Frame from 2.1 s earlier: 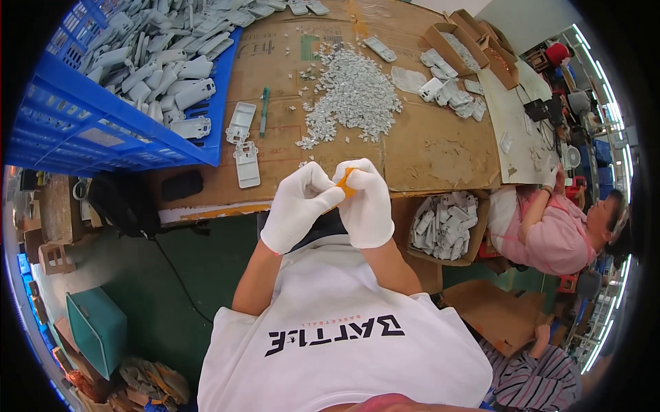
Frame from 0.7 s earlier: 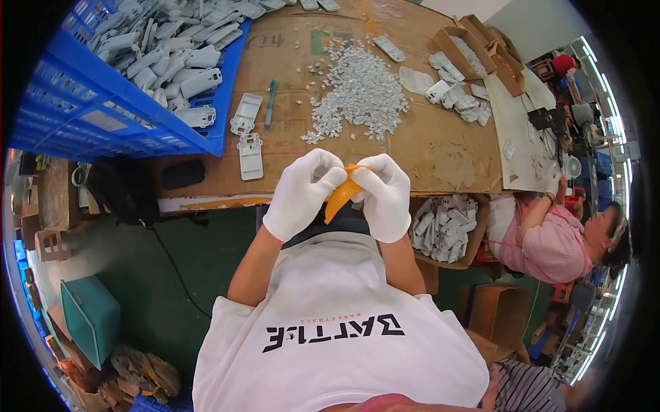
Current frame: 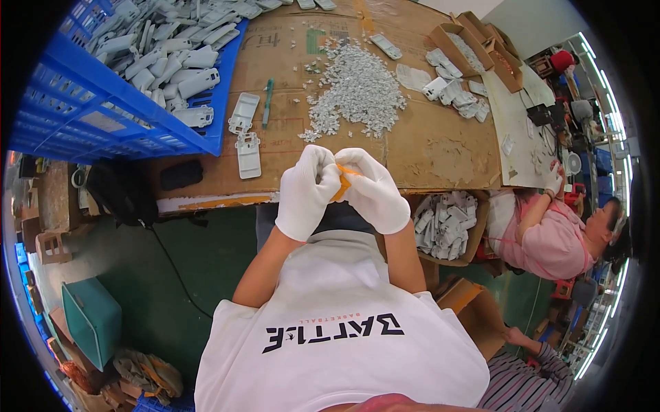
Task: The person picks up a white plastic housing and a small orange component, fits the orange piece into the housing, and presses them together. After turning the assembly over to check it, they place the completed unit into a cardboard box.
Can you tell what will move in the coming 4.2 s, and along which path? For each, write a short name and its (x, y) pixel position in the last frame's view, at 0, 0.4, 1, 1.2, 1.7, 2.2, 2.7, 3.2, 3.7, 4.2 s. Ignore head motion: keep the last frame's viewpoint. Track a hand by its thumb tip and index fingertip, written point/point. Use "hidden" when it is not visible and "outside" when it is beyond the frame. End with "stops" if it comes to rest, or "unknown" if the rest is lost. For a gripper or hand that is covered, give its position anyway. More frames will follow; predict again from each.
orange tape strip: (342, 181) (347, 180) (353, 179) (351, 179) (340, 202) (315, 183) (323, 177) (329, 183) (334, 185) (342, 187)
left hand: (330, 168)/(327, 166) (332, 169)/(328, 169) (331, 168)/(333, 164) (330, 167)/(332, 165) (321, 185)/(323, 184) (302, 174)/(299, 172) (307, 170)/(303, 173) (312, 175)/(307, 177) (320, 178)/(315, 179) (331, 177)/(324, 177)
right hand: (353, 171)/(339, 163) (356, 169)/(343, 162) (359, 185)/(340, 165) (356, 177)/(350, 189) (365, 216)/(393, 218) (358, 178)/(346, 175) (357, 176)/(350, 164) (365, 178)/(359, 165) (338, 178)/(349, 149) (341, 174)/(338, 169)

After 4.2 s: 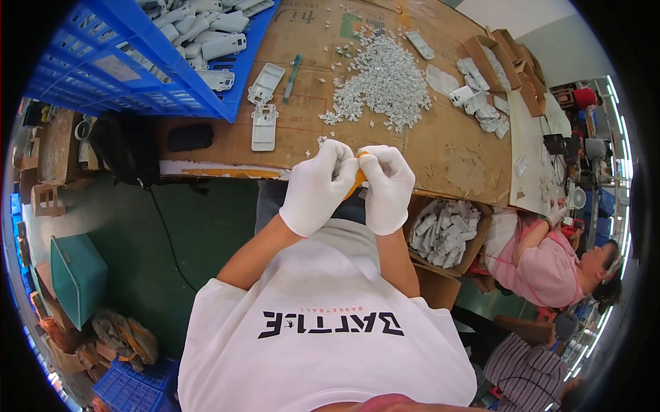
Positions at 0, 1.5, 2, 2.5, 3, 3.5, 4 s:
left hand: (349, 163)/(342, 162) (345, 180)/(343, 177) (340, 178)/(340, 175) (333, 187)/(336, 170) (354, 201)/(348, 200) (356, 200)/(349, 198) (353, 192)/(349, 185)
right hand: (359, 161)/(357, 156) (360, 160)/(363, 154) (358, 160)/(358, 155) (376, 151)/(377, 150) (366, 155)/(364, 156) (348, 176)/(349, 171) (356, 172)/(356, 172)

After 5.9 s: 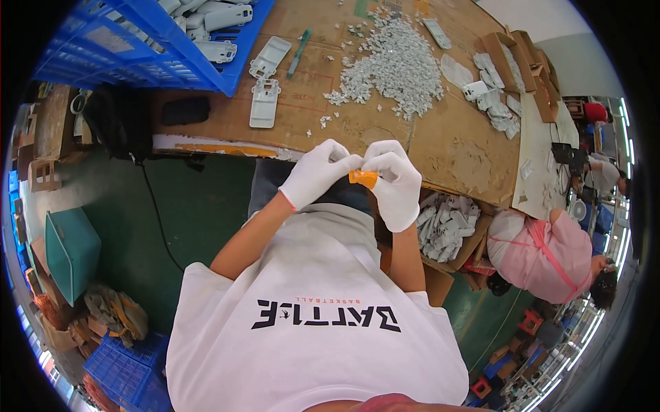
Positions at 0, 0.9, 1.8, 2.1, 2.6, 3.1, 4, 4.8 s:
orange tape strip: (363, 178) (357, 186) (368, 189) (379, 186) (376, 188) (392, 176) (396, 176) (389, 169)
left hand: (353, 162)/(347, 164) (341, 185)/(333, 183) (352, 173)/(347, 169) (337, 169)/(330, 151) (345, 181)/(338, 166) (349, 190)/(345, 178) (365, 159)/(362, 166) (365, 188)/(352, 196)
right hand: (358, 178)/(364, 173) (350, 185)/(357, 183) (360, 182)/(359, 173) (371, 175)/(375, 166) (369, 178)/(368, 179) (383, 163)/(389, 169) (390, 180)/(392, 159) (387, 166)/(385, 161)

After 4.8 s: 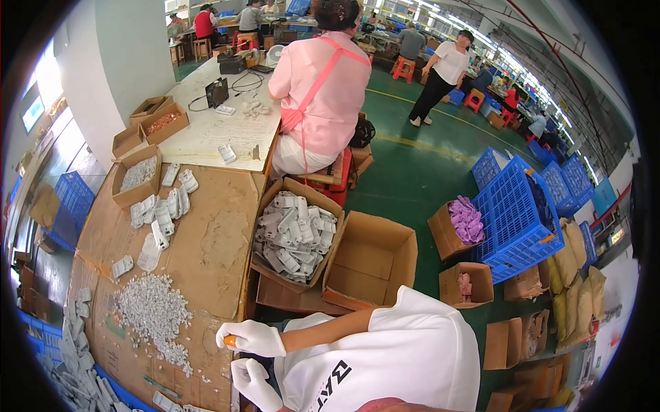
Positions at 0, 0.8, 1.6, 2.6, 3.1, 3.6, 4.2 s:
orange tape strip: (230, 340) (221, 323) (227, 331) (229, 347) stops
left hand: (248, 359)/(255, 369) (271, 349)/(269, 352) (313, 342)/(306, 347) (320, 349)/(313, 352) stops
right hand: (228, 341)/(223, 345) (221, 320)/(212, 320) (226, 331)/(210, 331) (220, 346)/(232, 355) (221, 348)/(221, 354) (228, 352)/(241, 351) (247, 362)/(257, 351)

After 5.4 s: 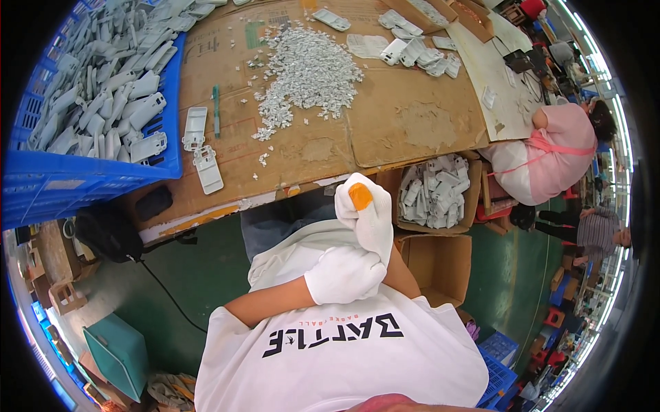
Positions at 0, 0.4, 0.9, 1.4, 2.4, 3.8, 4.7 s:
orange tape strip: (360, 196) (352, 197) (356, 161) (315, 123) (321, 138) (338, 125) (322, 133)
white plastic housing: (208, 170) (208, 170) (208, 170) (203, 165) (290, 142) (269, 95) (316, 139)
left hand: (370, 281)/(370, 273) (369, 282)/(369, 274) (309, 218)/(306, 218) (215, 167)/(192, 162) (285, 148)/(274, 119) (264, 97)/(265, 77) (314, 140)/(312, 122)
right hand: (356, 186)/(351, 208) (355, 181)/(340, 181) (353, 163)/(348, 169) (320, 120)/(310, 116) (320, 136)/(315, 122) (342, 126)/(337, 115) (322, 132)/(319, 123)

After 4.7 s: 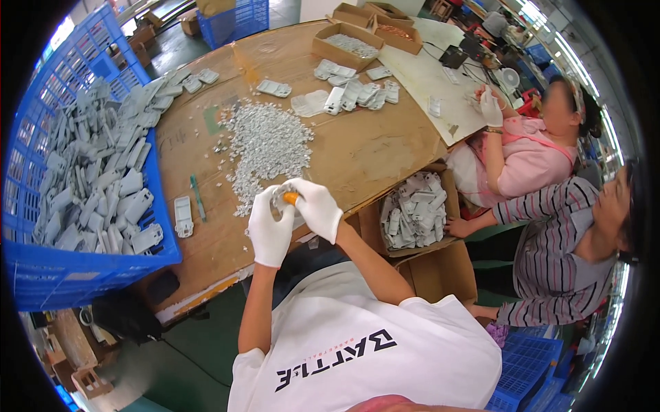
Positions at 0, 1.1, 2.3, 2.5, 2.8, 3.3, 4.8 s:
orange tape strip: (291, 198) (299, 216) (291, 224) (290, 225) (293, 224) (303, 224) hidden
white plastic housing: (285, 205) (281, 217) (286, 223) (286, 224) (288, 225) (280, 225) (282, 229)
left hand: (285, 206)/(279, 190) (280, 213)/(278, 207) (285, 232)/(279, 211) (285, 230)/(279, 210) (285, 231)/(279, 212) (281, 226)/(268, 203) (292, 237)/(272, 211)
right hand: (290, 197)/(286, 190) (301, 217)/(288, 205) (290, 222)/(286, 218) (289, 223)/(284, 217) (290, 225)/(285, 220) (302, 225)/(291, 206) (304, 240)/(285, 228)

